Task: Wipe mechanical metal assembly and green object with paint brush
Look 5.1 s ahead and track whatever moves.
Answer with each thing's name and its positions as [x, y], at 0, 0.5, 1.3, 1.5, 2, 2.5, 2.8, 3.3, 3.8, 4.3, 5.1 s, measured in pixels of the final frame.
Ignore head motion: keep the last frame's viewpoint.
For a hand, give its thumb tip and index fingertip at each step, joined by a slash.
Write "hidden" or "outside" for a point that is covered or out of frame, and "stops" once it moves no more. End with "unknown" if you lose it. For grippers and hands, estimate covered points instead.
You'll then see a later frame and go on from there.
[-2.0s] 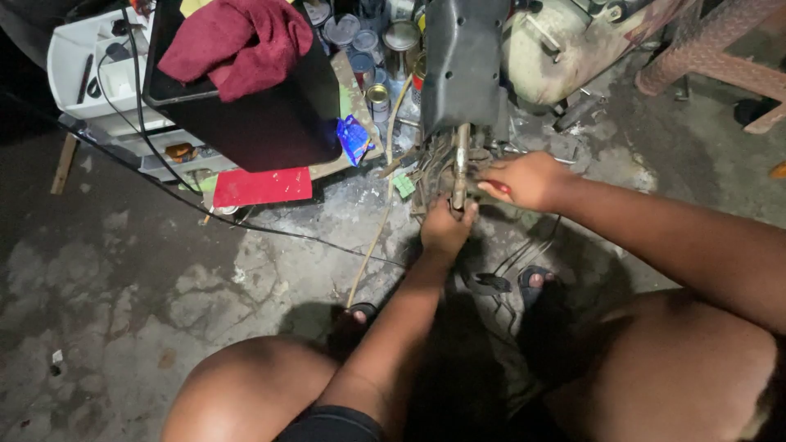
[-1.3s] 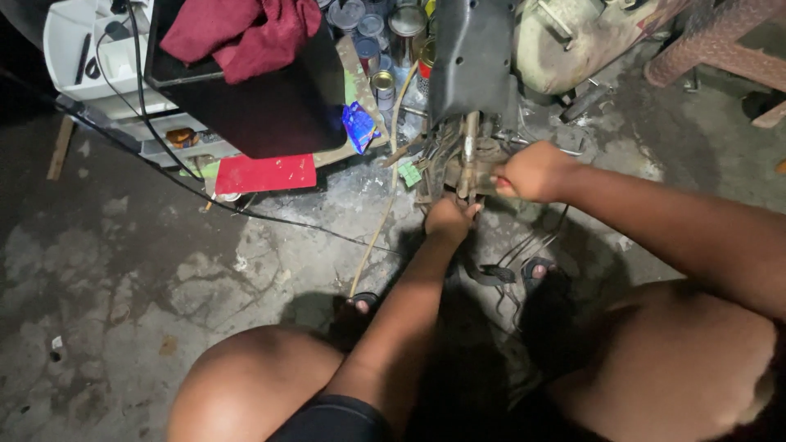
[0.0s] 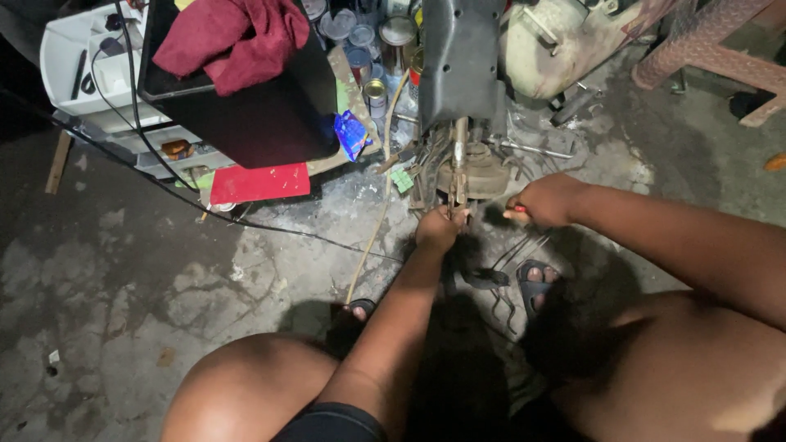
red-handled paint brush: [515, 210] [526, 218] [523, 216] [526, 218] [524, 210] [490, 193] [477, 198] [491, 192] [540, 220] [533, 210] [541, 189]
left hand: [464, 212]/[456, 218] [473, 212]/[450, 205] [478, 196]/[440, 197] [480, 195]/[442, 196] [468, 187]/[448, 194] [462, 189]/[451, 192] [458, 196]/[450, 197] [471, 208]/[457, 213] [469, 218]/[452, 221] [461, 233]/[449, 236] [471, 288]/[448, 267]
right hand: [506, 218]/[522, 217] [516, 227]/[534, 230] [518, 225]/[545, 229] [519, 228]/[548, 230] [513, 221]/[542, 226] [480, 195]/[468, 184] [466, 202]/[450, 186] [491, 199]/[509, 195] [532, 224]/[555, 230] [528, 225]/[538, 225] [535, 208]/[551, 206]

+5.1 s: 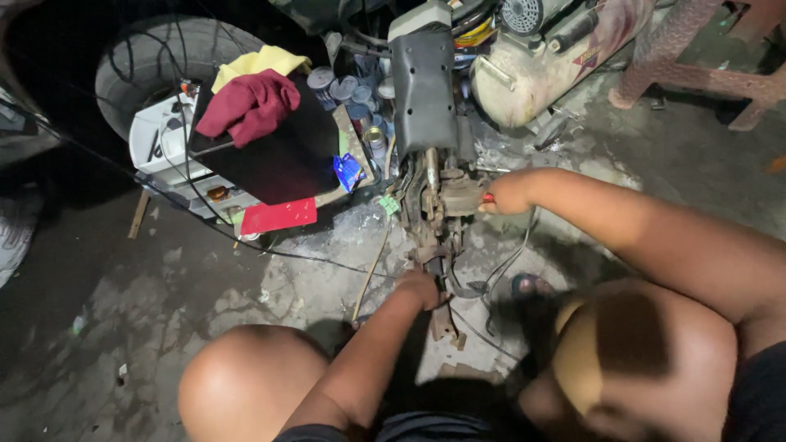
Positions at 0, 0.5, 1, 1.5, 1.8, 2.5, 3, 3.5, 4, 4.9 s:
red-handled paint brush: [486, 198] [479, 176] [515, 183] [506, 193] [488, 192] [435, 192] stops
left hand: [449, 294]/[433, 278] [467, 332]/[436, 297] [460, 350]/[432, 303] [463, 325]/[422, 289] [459, 282]/[407, 261] [453, 219]/[414, 203] [446, 218]/[438, 221] [447, 227]/[438, 231] [445, 227]/[439, 235] [441, 223]/[436, 234]
right hand: [480, 213]/[501, 212] [471, 185]/[489, 188] [507, 192]/[526, 199] [501, 197]/[520, 208] [481, 202]/[506, 204] [423, 196]/[422, 197] [423, 190]/[432, 190] [429, 187]/[446, 187] [431, 194]/[441, 196] [429, 194]/[440, 195]

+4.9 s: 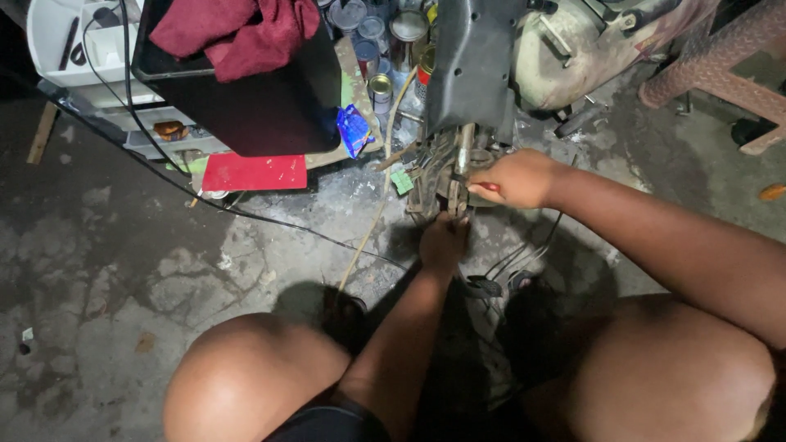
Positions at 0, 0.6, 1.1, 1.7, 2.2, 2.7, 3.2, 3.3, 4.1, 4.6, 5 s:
red-handled paint brush: [485, 185] [476, 188] [486, 189] [507, 194] [506, 203] [491, 205] [491, 205] [494, 206] [480, 205] [498, 223] [511, 222]
left hand: [466, 218]/[455, 228] [466, 219]/[456, 227] [466, 219]/[456, 226] [464, 220]/[451, 226] [465, 218]/[455, 226] [465, 221]/[456, 229] [467, 218]/[456, 226] [465, 217]/[456, 228] [469, 226]/[461, 229] [453, 207]/[451, 209] [451, 209]/[444, 212]
right hand: [474, 190]/[481, 191] [467, 192]/[456, 186] [478, 198]/[465, 190] [503, 198]/[508, 198] [502, 208]/[518, 206] [487, 211]/[484, 198] [487, 209]/[482, 194] [500, 208]/[515, 206] [480, 217]/[456, 197] [491, 229]/[519, 229] [507, 230]/[535, 236]

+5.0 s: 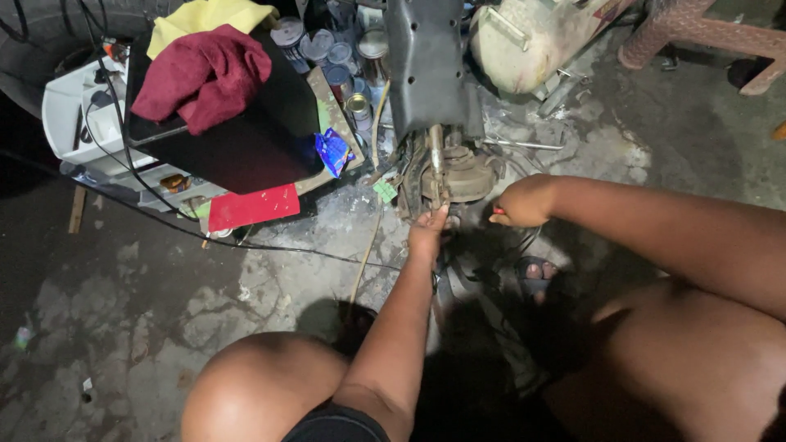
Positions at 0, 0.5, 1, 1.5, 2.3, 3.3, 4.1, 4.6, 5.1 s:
red-handled paint brush: [496, 211] [489, 212] [457, 200] [442, 201] [434, 196] [505, 185] [544, 167] [553, 163] [559, 162]
metal steering assembly with jointed shaft: [440, 184] [440, 185] [438, 190] [441, 185] [443, 187] [439, 181] [428, 183] stops
left hand: [441, 208]/[437, 213] [457, 209]/[438, 220] [447, 213]/[440, 225] [453, 217]/[441, 222] [449, 230]/[428, 219] [452, 261]/[435, 258] [441, 297]/[422, 283] [463, 292]/[427, 276] [460, 303]/[430, 300]
right hand: [493, 220]/[523, 221] [487, 223]/[518, 219] [451, 208]/[460, 197] [438, 205]/[453, 196] [420, 195]/[443, 191] [492, 195]/[532, 199] [532, 188]/[560, 189] [542, 176]/[571, 187] [542, 175]/[574, 187]

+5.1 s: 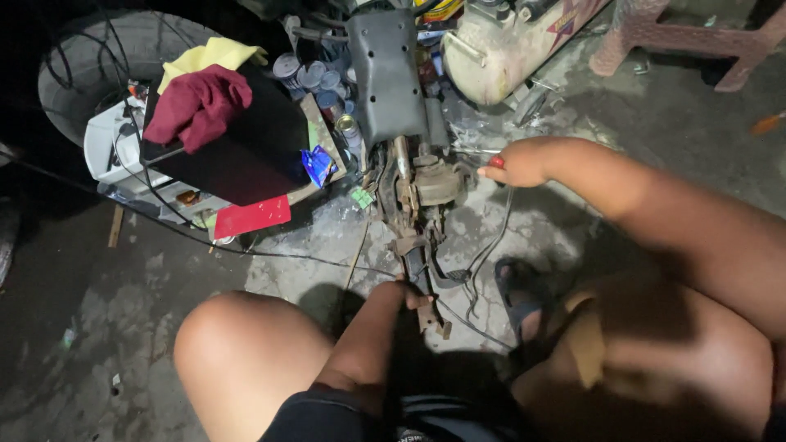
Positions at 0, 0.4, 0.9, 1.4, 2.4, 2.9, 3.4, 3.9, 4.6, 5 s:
red-handled paint brush: [495, 162] [504, 163] [515, 141] [445, 249] [424, 223] [421, 224] [435, 224] [439, 225] [426, 231] [421, 222]
left hand: [437, 300]/[414, 300] [408, 289]/[400, 279] [356, 268]/[337, 234] [363, 258]/[353, 223] [389, 279]/[377, 247] [412, 251]/[398, 234] [426, 237]/[405, 221] [420, 230]/[422, 224] [413, 224]/[407, 226] [414, 228]/[403, 224]
right hand: [478, 173]/[514, 184] [487, 175]/[532, 192] [483, 157]/[511, 170] [443, 251]/[445, 245] [426, 232]/[418, 215] [424, 237]/[415, 223] [440, 222]/[428, 218] [450, 219]/[436, 221] [425, 231]/[421, 228] [420, 230]/[414, 220]

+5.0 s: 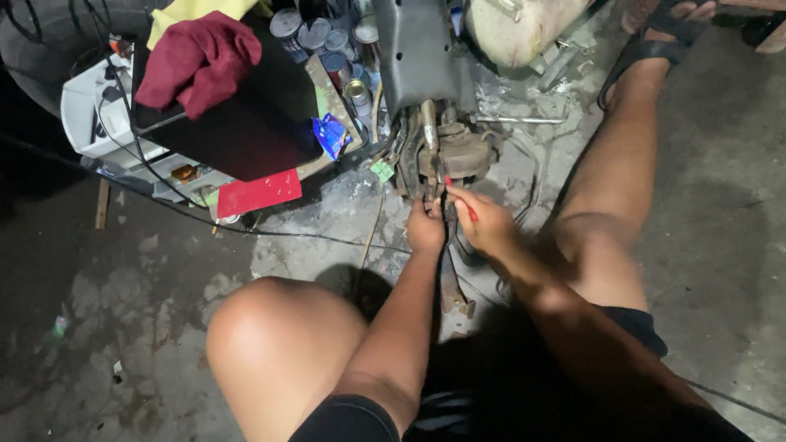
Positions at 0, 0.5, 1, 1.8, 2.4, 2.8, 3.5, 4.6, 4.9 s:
red-handled paint brush: [456, 193] [458, 186] [460, 184] [468, 191] [456, 199] [459, 209] [462, 213] [461, 188] [459, 182]
left hand: [436, 201]/[422, 197] [435, 199]/[424, 198] [434, 199]/[428, 201] [449, 209]/[428, 202] [452, 189]/[433, 196] [450, 205]/[434, 206] [453, 209]/[441, 212] [447, 193]/[426, 185] [446, 194]/[429, 186]
right hand: [455, 201]/[447, 191] [460, 200]/[448, 184] [465, 194]/[451, 186] [485, 182]/[462, 188] [466, 193]/[449, 197] [453, 207]/[445, 198] [459, 217]/[453, 204] [459, 183]/[453, 185] [459, 185]/[452, 185]

